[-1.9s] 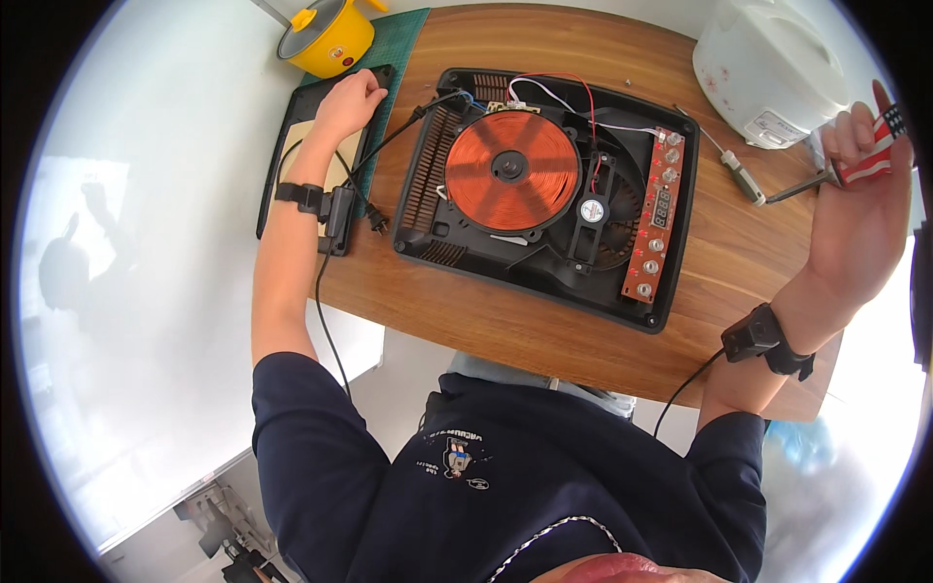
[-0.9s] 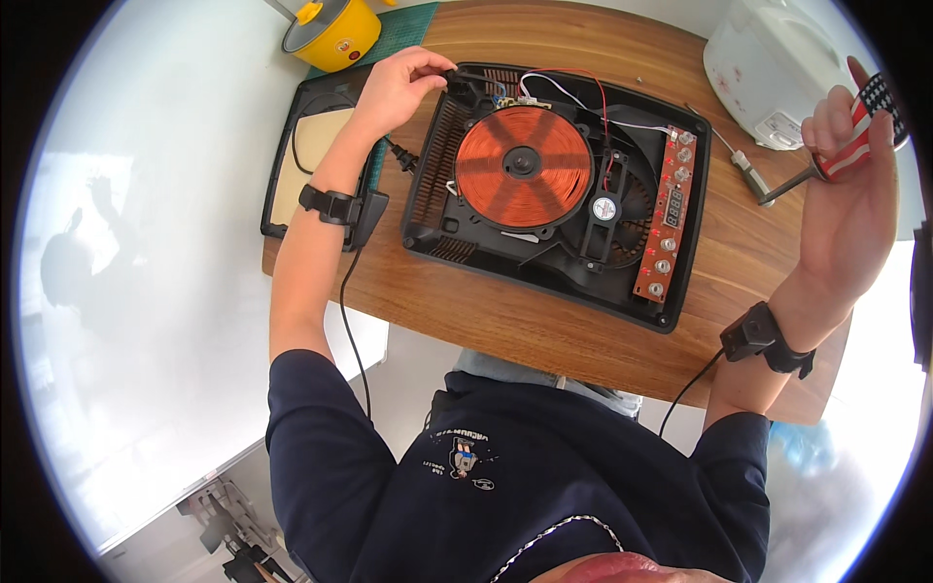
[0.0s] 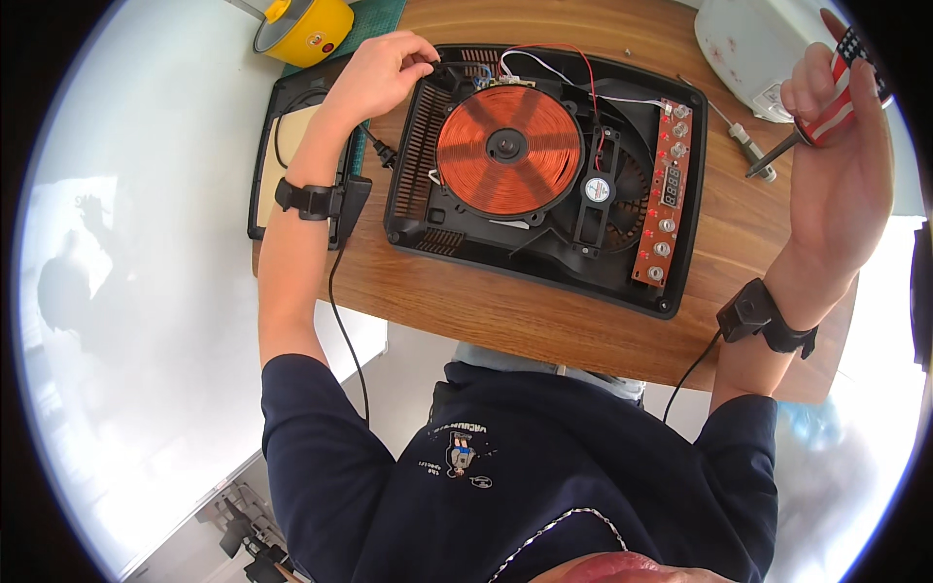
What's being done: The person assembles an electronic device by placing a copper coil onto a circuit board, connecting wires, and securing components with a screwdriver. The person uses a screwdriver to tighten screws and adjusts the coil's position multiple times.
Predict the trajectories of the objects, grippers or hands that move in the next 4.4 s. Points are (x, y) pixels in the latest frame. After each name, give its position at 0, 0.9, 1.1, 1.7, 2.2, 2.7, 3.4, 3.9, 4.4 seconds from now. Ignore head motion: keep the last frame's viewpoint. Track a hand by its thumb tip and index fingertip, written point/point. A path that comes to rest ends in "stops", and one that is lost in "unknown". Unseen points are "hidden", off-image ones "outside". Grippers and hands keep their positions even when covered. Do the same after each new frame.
stars-and-stripes screwdriver: (827, 120) (789, 104) (775, 96) (761, 93) (778, 103) (832, 120) (817, 113) (830, 95) (786, 96)
black power cord with plug: (278, 138) (282, 137) (379, 93) (373, 91) (388, 84) (371, 98) (321, 153) (385, 86) (339, 125)
left hand: (427, 66)/(431, 58) (434, 65)/(430, 56) (429, 71)/(433, 59) (420, 75)/(431, 65) (440, 65)/(443, 61) (415, 62)/(420, 50) (331, 59)/(334, 51) (418, 28)/(418, 23) (323, 129)/(323, 112)
right hand: (856, 78)/(809, 28) (813, 57)/(761, 8) (793, 43)/(739, 0) (773, 33)/outside (800, 46)/(750, 7) unknown

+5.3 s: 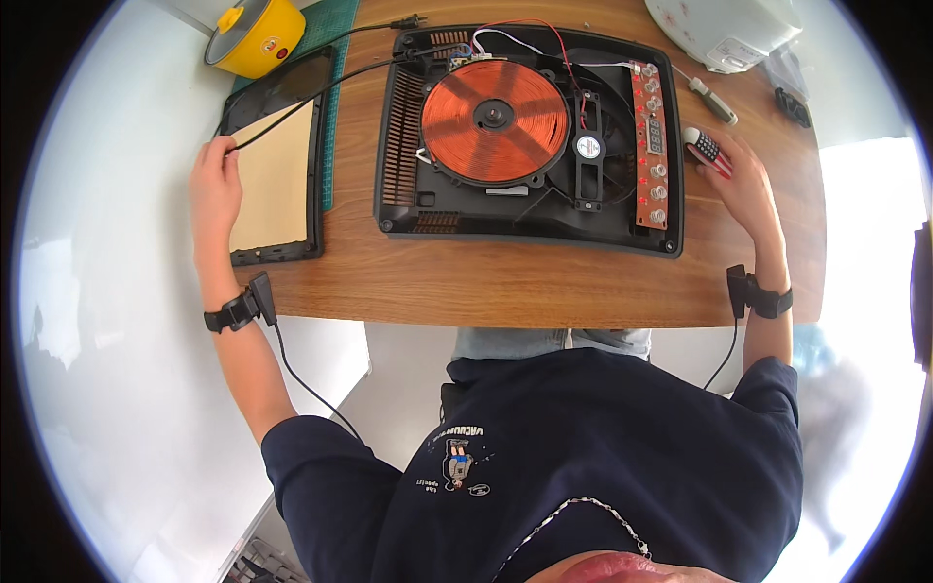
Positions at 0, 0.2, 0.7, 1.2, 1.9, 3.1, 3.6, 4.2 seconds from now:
black power cord with plug: (241, 144) (206, 105) (314, 68) (369, 59) (351, 51) outside stops
left hand: (232, 151)/(232, 144) (214, 127)/(211, 124) (281, 3)/outside outside outside (373, 59)/(377, 50) (358, 68)/(355, 61) (339, 73)/(340, 69)

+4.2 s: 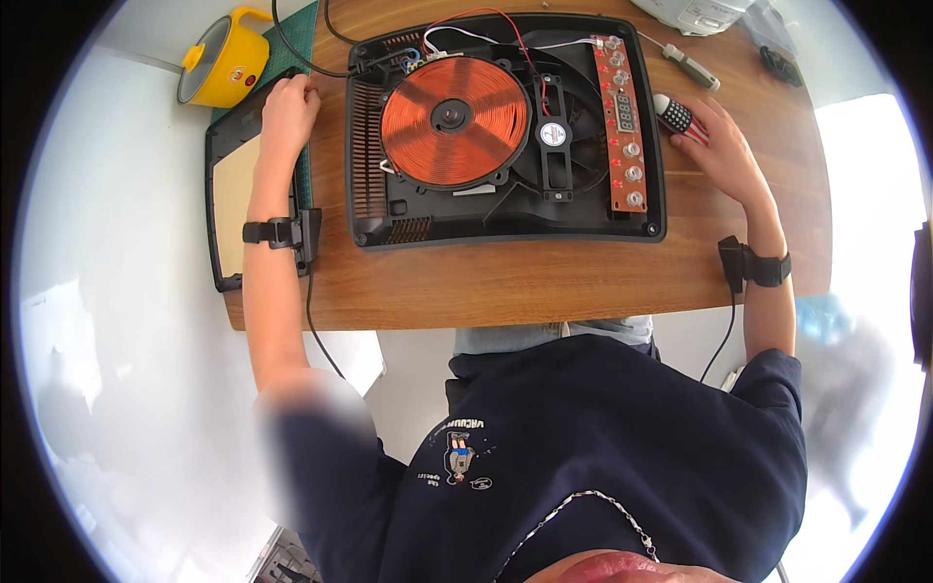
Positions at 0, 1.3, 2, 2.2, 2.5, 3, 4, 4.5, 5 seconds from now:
stars-and-stripes screwdriver: (681, 120) outside hidden hidden hidden hidden hidden hidden hidden
left hand: (311, 90)/(312, 86) outside outside outside outside outside outside (436, 8)/outside (614, 40)/(627, 13)

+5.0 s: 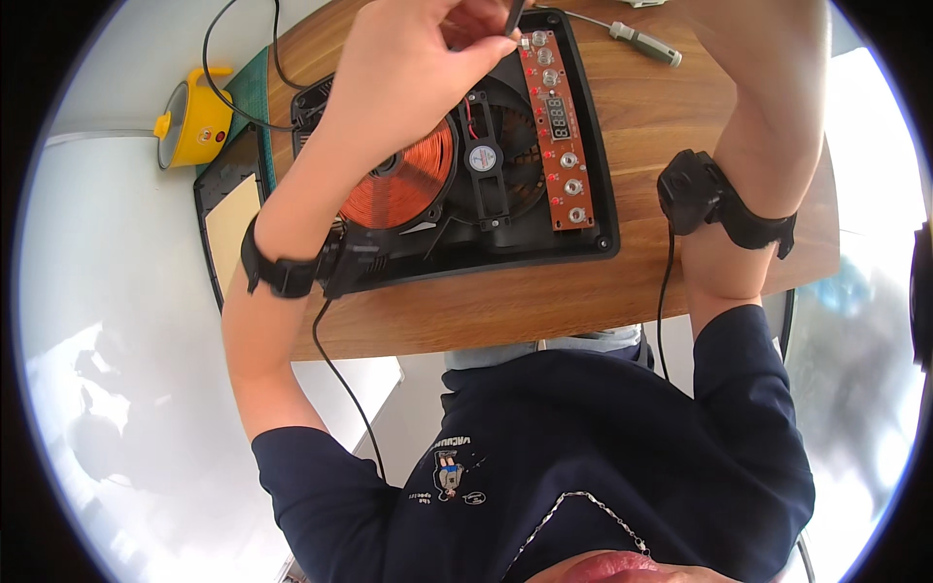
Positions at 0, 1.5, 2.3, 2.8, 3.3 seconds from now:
left hand: (513, 38)/(520, 1) (537, 25)/(544, 17) (532, 14)/(536, 6) (298, 125)/(300, 109) (276, 211)/(251, 210)

